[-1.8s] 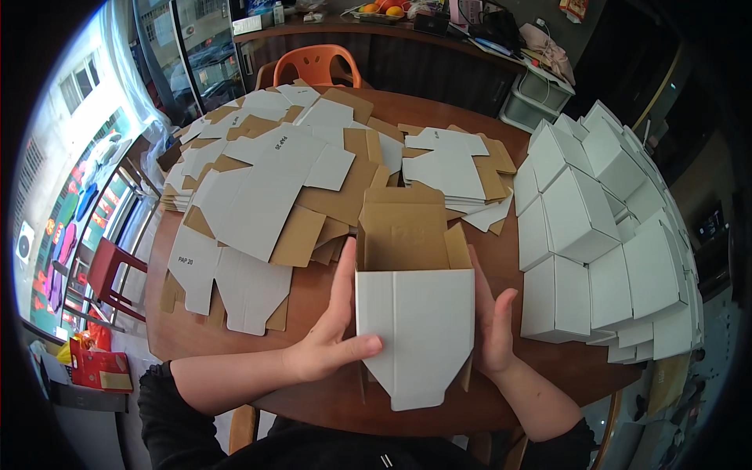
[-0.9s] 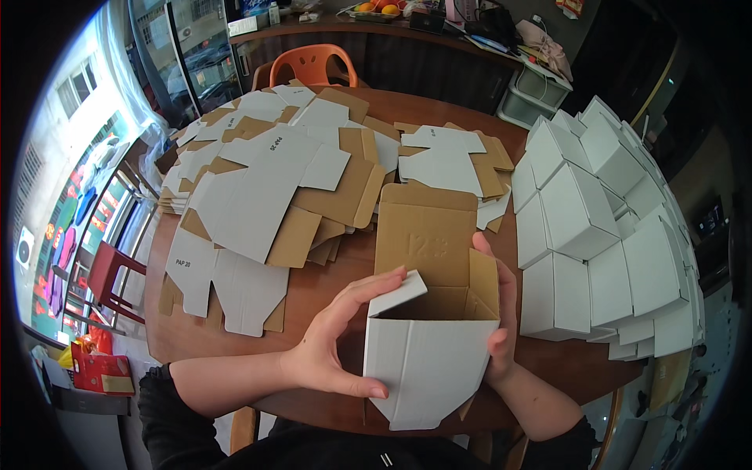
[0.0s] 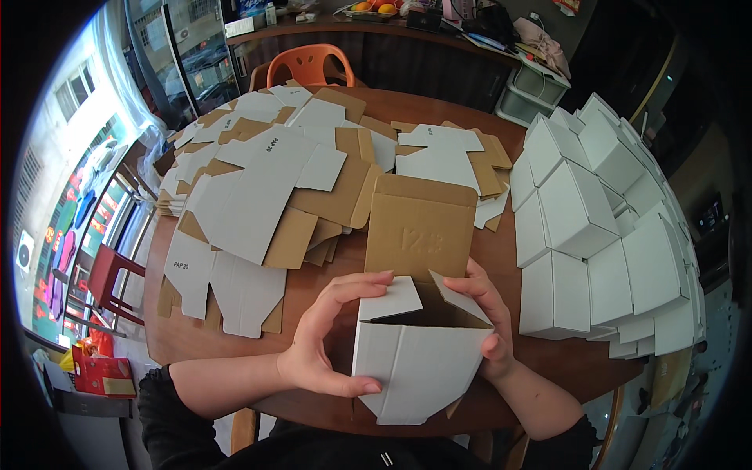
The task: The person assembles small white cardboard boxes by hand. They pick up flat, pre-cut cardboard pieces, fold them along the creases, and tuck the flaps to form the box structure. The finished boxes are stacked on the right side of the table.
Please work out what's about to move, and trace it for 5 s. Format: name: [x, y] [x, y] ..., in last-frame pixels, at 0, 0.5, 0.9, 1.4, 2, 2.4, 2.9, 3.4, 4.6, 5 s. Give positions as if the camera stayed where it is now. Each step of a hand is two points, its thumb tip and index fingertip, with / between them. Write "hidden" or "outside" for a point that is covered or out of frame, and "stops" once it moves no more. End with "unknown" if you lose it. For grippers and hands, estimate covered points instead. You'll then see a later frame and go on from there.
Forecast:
small white cardboard box: [421, 337] [421, 339] [423, 342] [422, 338] [407, 363] [402, 358] [402, 363] [407, 368] [411, 370] [419, 376]
left hand: [377, 388]/[380, 291] [375, 395]/[381, 297] [379, 397]/[381, 298] [381, 383]/[360, 255] [367, 342]/[379, 300] [358, 319]/[380, 300] [365, 330]/[382, 331] [369, 334]/[381, 337] [378, 344]/[382, 289] [386, 378]/[374, 275]
right hand: [488, 349]/[444, 282] [489, 354]/[440, 294] [489, 355]/[440, 294] [487, 334]/[461, 277] [466, 322]/[439, 292] [456, 315]/[426, 304] [450, 325]/[429, 322] [450, 328]/[429, 315] [440, 323]/[418, 312] [445, 315]/[427, 306]

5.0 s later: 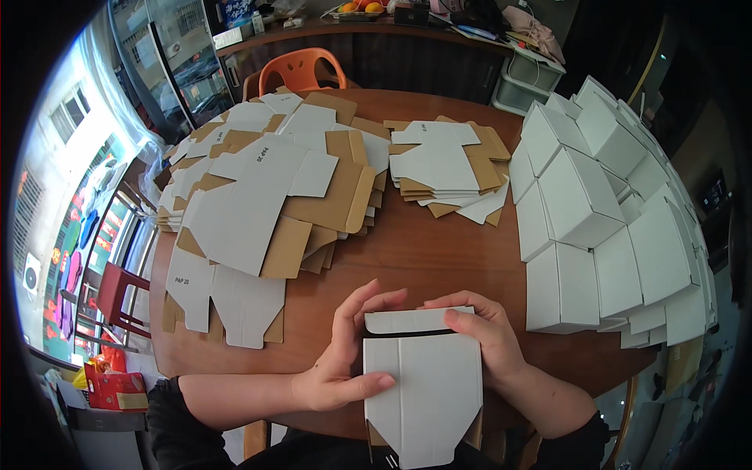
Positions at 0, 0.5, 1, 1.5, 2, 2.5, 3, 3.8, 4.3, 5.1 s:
small white cardboard box: [422, 378] [423, 379] [422, 380] [423, 385] [420, 387] [421, 400] [391, 381] [403, 315] [402, 328] [404, 328]
left hand: [388, 382]/[371, 278] [388, 384]/[390, 329] [387, 379]/[388, 336] [388, 387]/[390, 327] [386, 393]/[382, 341] [390, 400]/[392, 378] [343, 318]/[378, 320] [315, 303]/[322, 241] [334, 318]/[356, 258] [370, 337]/[365, 264]
right hand: [447, 314]/[428, 307] [451, 320]/[434, 310] [452, 322]/[437, 313] [460, 325]/[439, 323] [468, 327]/[442, 337] [478, 326]/[440, 358] [449, 461]/[408, 370] [474, 318]/[470, 286] [448, 327]/[427, 297] [444, 329]/[422, 292]

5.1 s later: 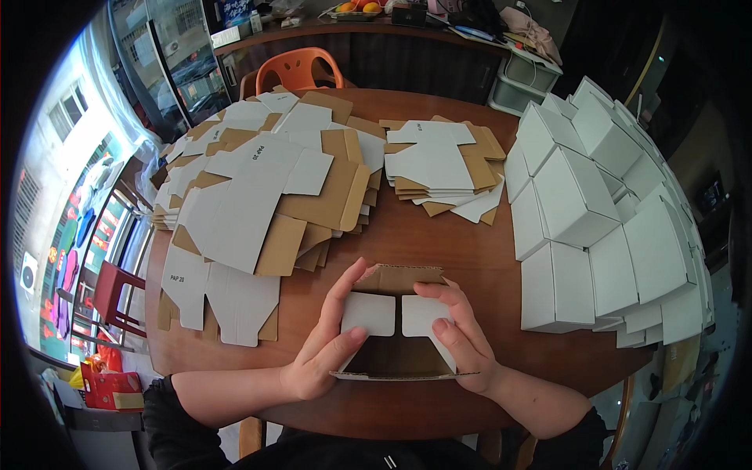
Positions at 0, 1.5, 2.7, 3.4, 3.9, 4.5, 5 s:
small white cardboard box: [397, 324] [395, 329] [391, 335] stops
left hand: [363, 334]/[359, 260] [325, 355]/[366, 318] [351, 337]/[363, 272] [349, 336]/[369, 282] [348, 334]/[372, 323] [369, 348]/[368, 323] [353, 334]/[359, 294]
right hand: [438, 326]/[416, 289] [467, 385]/[421, 334] [435, 338]/[432, 279] [435, 338]/[423, 295] [431, 361]/[408, 336] [413, 383]/[397, 353] [419, 383]/[397, 346]

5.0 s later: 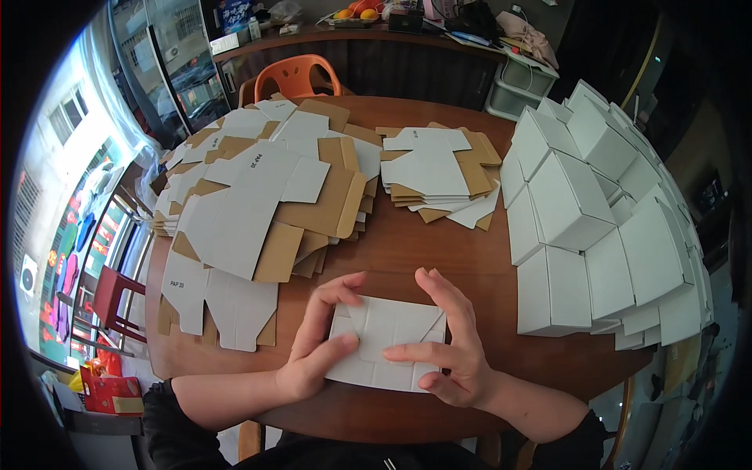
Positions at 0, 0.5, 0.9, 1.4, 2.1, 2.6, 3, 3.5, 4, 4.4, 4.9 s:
small white cardboard box: [387, 343] [393, 335] [401, 339] [397, 340] [402, 329] [402, 330] [396, 329] [402, 327] [404, 327] stops
left hand: [350, 337]/[355, 299] [338, 312]/[347, 296] [370, 359]/[359, 295] [364, 354]/[336, 278] [337, 369]/[341, 306] [355, 366]/[327, 313] [355, 356]/[339, 307] [364, 361]/[361, 295] [370, 360]/[381, 291] [377, 367]/[390, 297] [384, 376]/[392, 303]
right hand: [415, 385]/[393, 349] [435, 331]/[446, 322] [408, 362]/[432, 330] [426, 346]/[441, 323] [474, 332]/[440, 305] [473, 318]/[448, 294] [446, 352]/[434, 342] [399, 370]/[384, 359] [392, 376]/[390, 328] [384, 379]/[402, 317] [375, 391]/[399, 322]

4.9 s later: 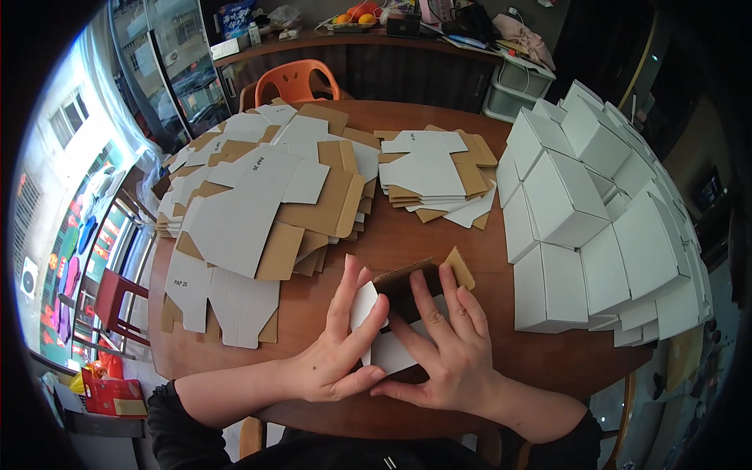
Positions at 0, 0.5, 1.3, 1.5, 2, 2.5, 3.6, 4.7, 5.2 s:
small white cardboard box: [407, 317] [406, 316] [406, 313] [408, 313] [402, 312] [399, 315] [401, 335] [394, 357] [396, 359]
left hand: [383, 369]/[389, 296] [379, 368]/[366, 279] [378, 347]/[382, 286] [376, 343]/[380, 284] [367, 345]/[368, 274] [363, 345]/[368, 272] [358, 347]/[380, 307] [368, 375]/[378, 364] [378, 395]/[398, 339]
right hand: [374, 385]/[398, 317] [376, 376]/[396, 296] [376, 367]/[418, 310] [380, 368]/[417, 307] [453, 317]/[462, 260] [461, 318]/[423, 301] [443, 319]/[426, 310] [425, 392]/[412, 362] [427, 388]/[410, 356]

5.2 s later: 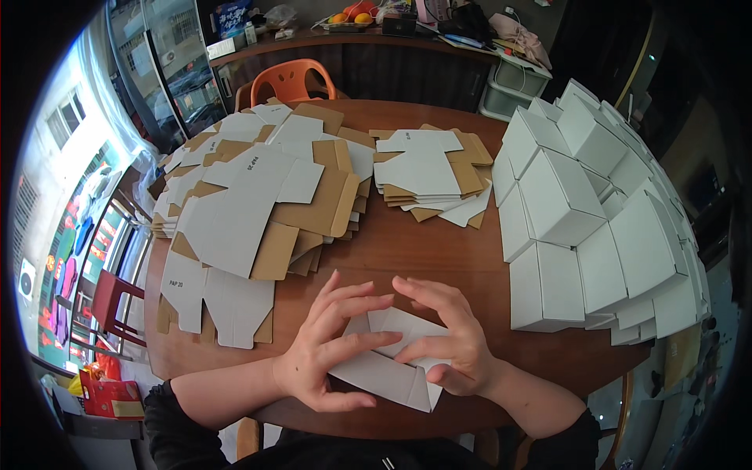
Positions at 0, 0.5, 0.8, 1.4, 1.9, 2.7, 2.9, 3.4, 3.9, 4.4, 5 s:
small white cardboard box: [391, 357] [383, 336] [359, 307] [379, 313] [359, 324] [377, 340] [377, 341] [369, 327] [371, 321] [361, 311] [394, 333]
left hand: [374, 394]/[393, 337] [362, 373]/[349, 269] [323, 330]/[308, 247] [362, 406]/[304, 258] [328, 376]/[295, 249] [372, 392]/[343, 288] [371, 393]/[357, 320] [370, 376]/[378, 340] [373, 372]/[388, 347] [357, 361]/[365, 318] [371, 393]/[359, 279]
right hand: [422, 386]/[406, 354] [476, 311]/[431, 287] [458, 335]/[453, 258] [413, 332]/[426, 282] [409, 325]/[430, 333] [402, 385]/[402, 364] [392, 406]/[391, 409] [393, 399]/[396, 402] [389, 392]/[376, 389] [418, 362]/[411, 367] [489, 302]/[474, 277]

